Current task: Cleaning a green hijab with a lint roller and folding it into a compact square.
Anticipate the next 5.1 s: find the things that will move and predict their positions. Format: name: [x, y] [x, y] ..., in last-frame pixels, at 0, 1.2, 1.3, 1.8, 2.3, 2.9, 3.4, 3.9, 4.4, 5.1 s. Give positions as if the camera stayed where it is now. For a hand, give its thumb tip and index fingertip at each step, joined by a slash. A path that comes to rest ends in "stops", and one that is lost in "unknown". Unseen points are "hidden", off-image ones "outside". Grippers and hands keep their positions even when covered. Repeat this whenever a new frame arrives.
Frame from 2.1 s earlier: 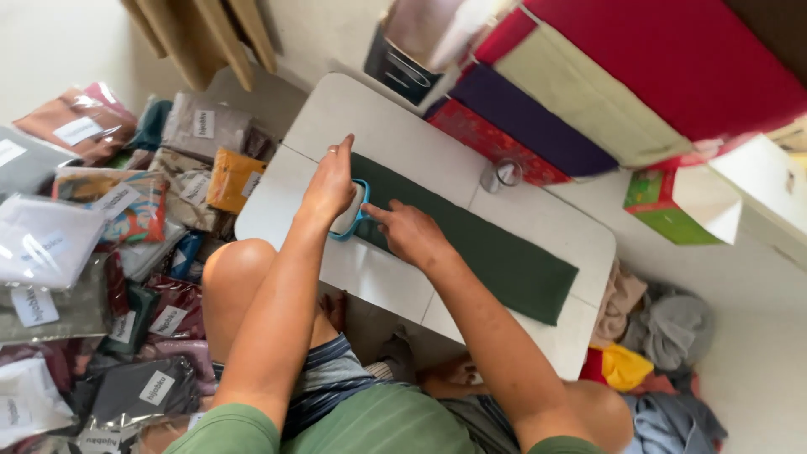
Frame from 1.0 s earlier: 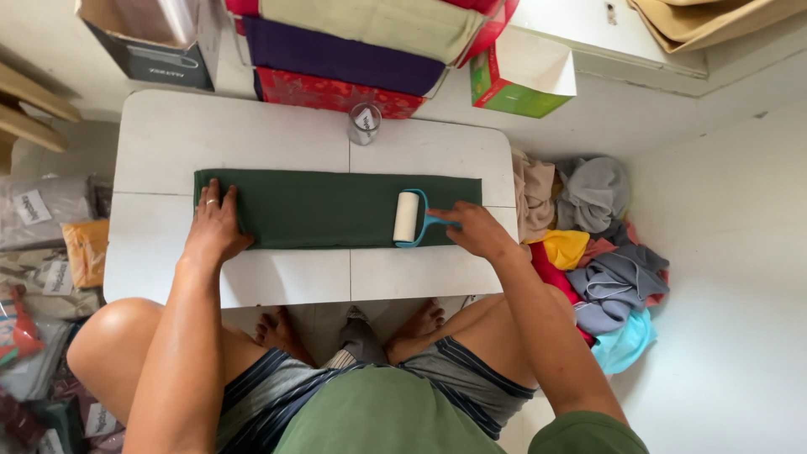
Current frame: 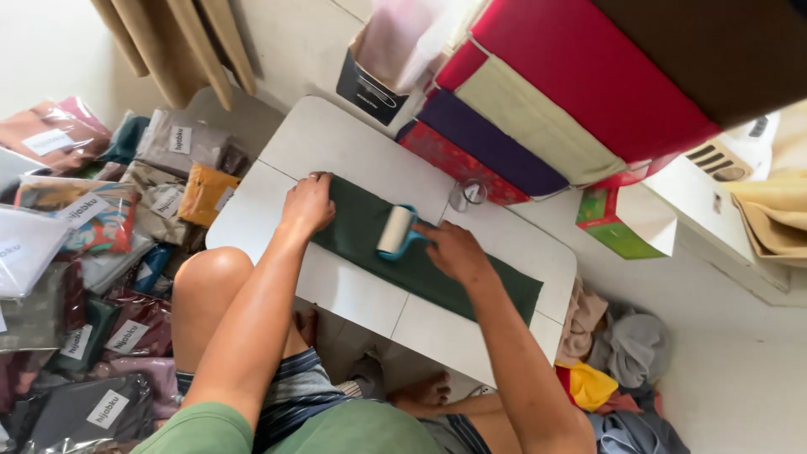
dark green hijab: [419, 259] [416, 244] [416, 244] [416, 244] [429, 244] [439, 252] [423, 244] [423, 244] [423, 244] [433, 256]
blue-handled lint roller: [405, 235] [551, 297] [536, 306] [529, 291] [511, 300] [334, 211] [489, 291] [540, 308] [635, 218] [657, 240]
left hand: [327, 203]/[329, 176] [337, 215]/[346, 178] [347, 227]/[357, 185] [346, 240]/[351, 188] [332, 209]/[341, 180] [336, 187]/[342, 167] [347, 213]/[343, 188] [338, 228]/[348, 195] [337, 213]/[345, 188] [350, 190]/[373, 174]
right hand: [431, 251]/[415, 230] [571, 326]/[571, 305] [548, 334]/[553, 311] [539, 316]/[546, 299] [544, 319]/[528, 301] [361, 226]/[342, 210] [516, 317]/[507, 292] [578, 343]/[571, 315] [659, 245]/[674, 229] [518, 286]/[524, 274]

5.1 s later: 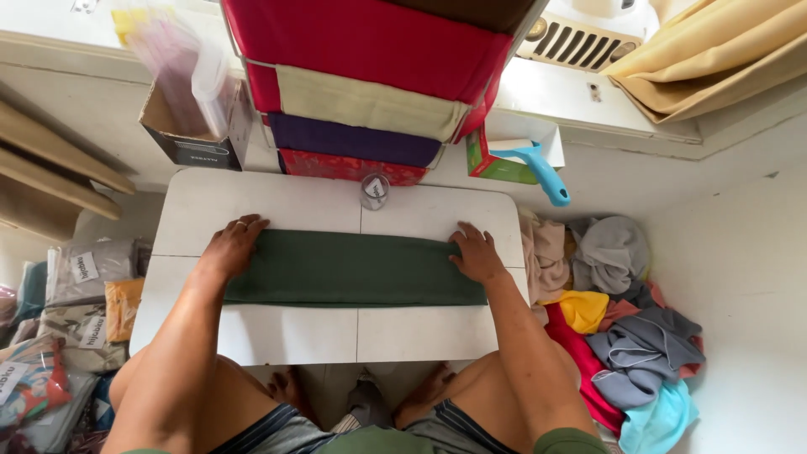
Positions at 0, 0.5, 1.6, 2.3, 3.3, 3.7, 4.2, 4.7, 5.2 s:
dark green hijab: [358, 269] [363, 266] [347, 278] [339, 278] [339, 278] [339, 278] [344, 275] [334, 291] [335, 286]
blue-handled lint roller: [533, 163] [533, 163] [533, 163] [533, 150] [468, 261] [455, 255] [433, 270] [264, 270] [227, 272]
left hand: [249, 247]/[265, 221] [236, 242]/[240, 231] [256, 304]/[242, 270] [250, 294]/[249, 269] [247, 294]/[246, 260] [243, 293]/[240, 261] [233, 283]/[233, 264] [193, 277]/[198, 263] [183, 270]/[187, 262]
right hand: [451, 258]/[452, 243] [493, 253]/[488, 241] [452, 290]/[448, 268] [544, 176]/[554, 150] [490, 266]/[477, 253] [478, 260]/[464, 246] [455, 279]/[441, 266] [284, 270]/[266, 261] [247, 271]/[227, 263]

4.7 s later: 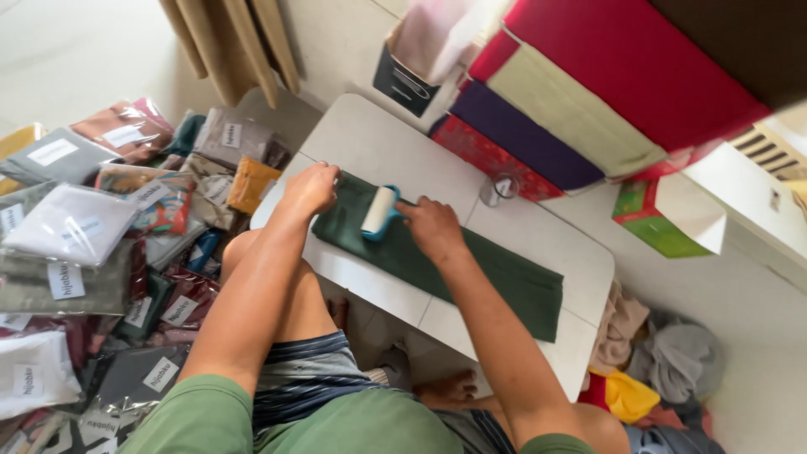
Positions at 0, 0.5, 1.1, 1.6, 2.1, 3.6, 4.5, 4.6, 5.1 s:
blue-handled lint roller: [385, 213] [356, 199] [340, 216] [498, 280] [563, 321] [553, 294] [685, 227] [696, 229] [696, 229]
left hand: [331, 190]/[337, 180] [326, 180]/[330, 175] [336, 187]/[342, 177] [346, 233]/[346, 199] [351, 214]/[351, 195] [347, 216]/[350, 188] [341, 219]/[344, 191] [344, 219]/[348, 193] [365, 217]/[356, 198]
right hand: [407, 223]/[395, 207] [378, 207]/[365, 192] [364, 231]/[354, 215] [526, 299]/[514, 279] [582, 346]/[583, 325] [556, 319]/[566, 303] [680, 232]/[728, 223] [718, 233]/outside [544, 287]/[562, 293]

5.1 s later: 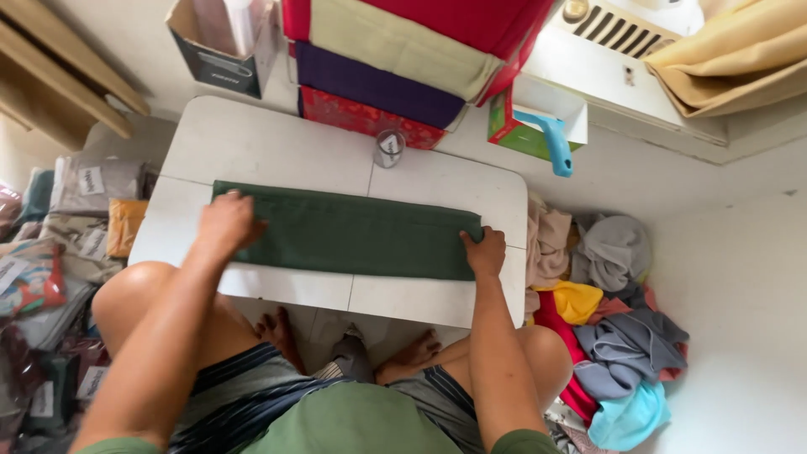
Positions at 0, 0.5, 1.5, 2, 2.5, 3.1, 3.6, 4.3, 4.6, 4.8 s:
dark green hijab: [351, 235] [372, 245] [369, 239] [354, 238] stops
blue-handled lint roller: [549, 135] [549, 135] [549, 135] [549, 135] [540, 158] [440, 214] [374, 221] [345, 215] [351, 214] [414, 230]
left hand: [262, 226]/[245, 210] [418, 243]/[400, 208] [332, 211]/[327, 202] [352, 254]/[348, 209] [308, 249]/[313, 229] [317, 243]/[321, 207] [310, 235]/[316, 208] [296, 215]/[306, 192] [311, 227]/[316, 217] [310, 230]/[316, 216]
right hand: [459, 234]/[479, 233] [504, 250]/[513, 250] [430, 234]/[446, 222] [370, 251]/[391, 218] [533, 150]/[563, 162] [457, 231]/[453, 214] [391, 228]/[381, 214] [358, 216]/[344, 200] [371, 220]/[356, 203] [435, 238]/[421, 220]

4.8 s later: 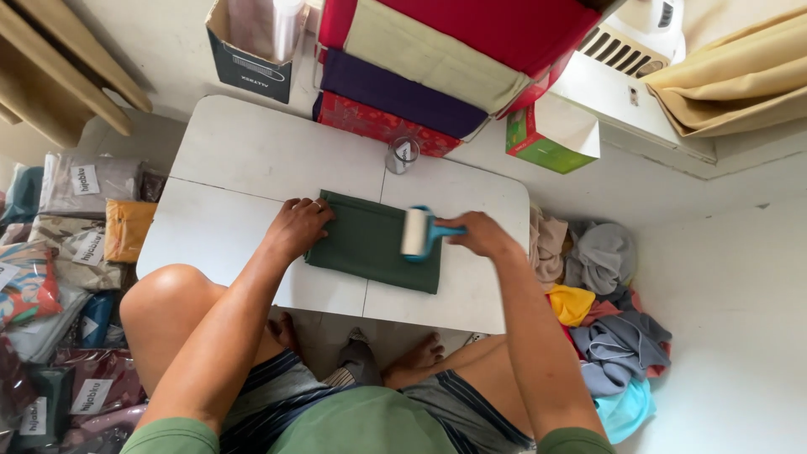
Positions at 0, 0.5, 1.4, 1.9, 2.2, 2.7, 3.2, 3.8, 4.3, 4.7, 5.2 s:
blue-handled lint roller: [425, 233] [397, 226] [333, 242] [321, 236] [383, 248] [437, 271] [426, 243] [427, 226] [428, 212] [433, 244] [338, 216]
left hand: [324, 232]/[328, 218] [324, 236]/[327, 212] [313, 224]/[321, 205] [305, 221]/[324, 200] [312, 247]/[326, 218] [314, 251]/[326, 219] [314, 253]/[327, 220] [314, 250]/[327, 216] [309, 241]/[324, 209] [310, 238]/[323, 207] [287, 219]/[300, 180]
right hand: [450, 242]/[436, 224] [426, 236]/[414, 217] [358, 251]/[342, 236] [349, 246]/[334, 230] [412, 260]/[397, 242] [453, 295]/[453, 275] [432, 261]/[440, 249] [433, 247]/[442, 237] [436, 235]/[441, 219] [460, 252]/[442, 237] [359, 217]/[339, 206]

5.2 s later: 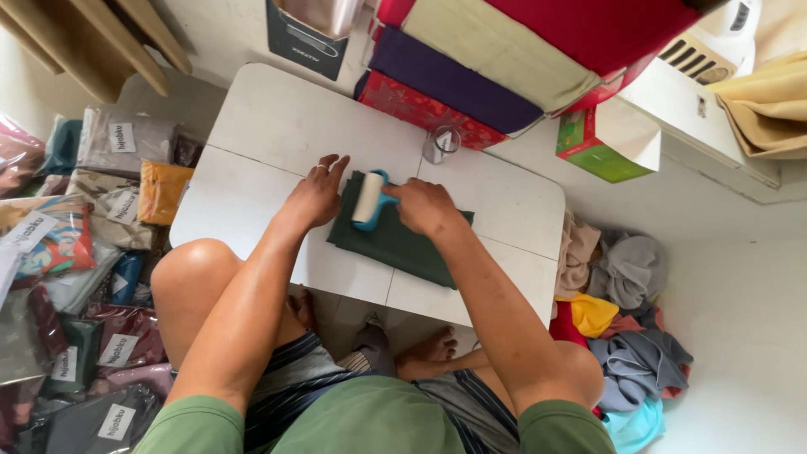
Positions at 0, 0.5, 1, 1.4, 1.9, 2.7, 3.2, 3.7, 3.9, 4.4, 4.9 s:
blue-handled lint roller: [376, 199] [382, 199] [343, 236] [454, 265] [472, 232] [477, 274] [355, 219] [468, 258] [463, 237] [370, 201] [500, 242]
left hand: [328, 197]/[345, 159] [327, 194]/[347, 163] [349, 195]/[369, 181] [356, 235]/[371, 204] [355, 237]/[368, 204] [352, 211]/[368, 198] [335, 197]/[351, 188] [348, 228]/[360, 202] [349, 227]/[362, 201] [345, 206]/[364, 179] [358, 208]/[369, 190]
right hand: [400, 205]/[381, 190] [416, 217]/[396, 195] [380, 248]/[361, 227] [483, 286]/[467, 263] [473, 254]/[479, 240] [498, 297]/[487, 278] [383, 234]/[365, 217] [497, 276]/[482, 257] [489, 252]/[474, 234] [398, 209]/[378, 193] [524, 261]/[512, 240]

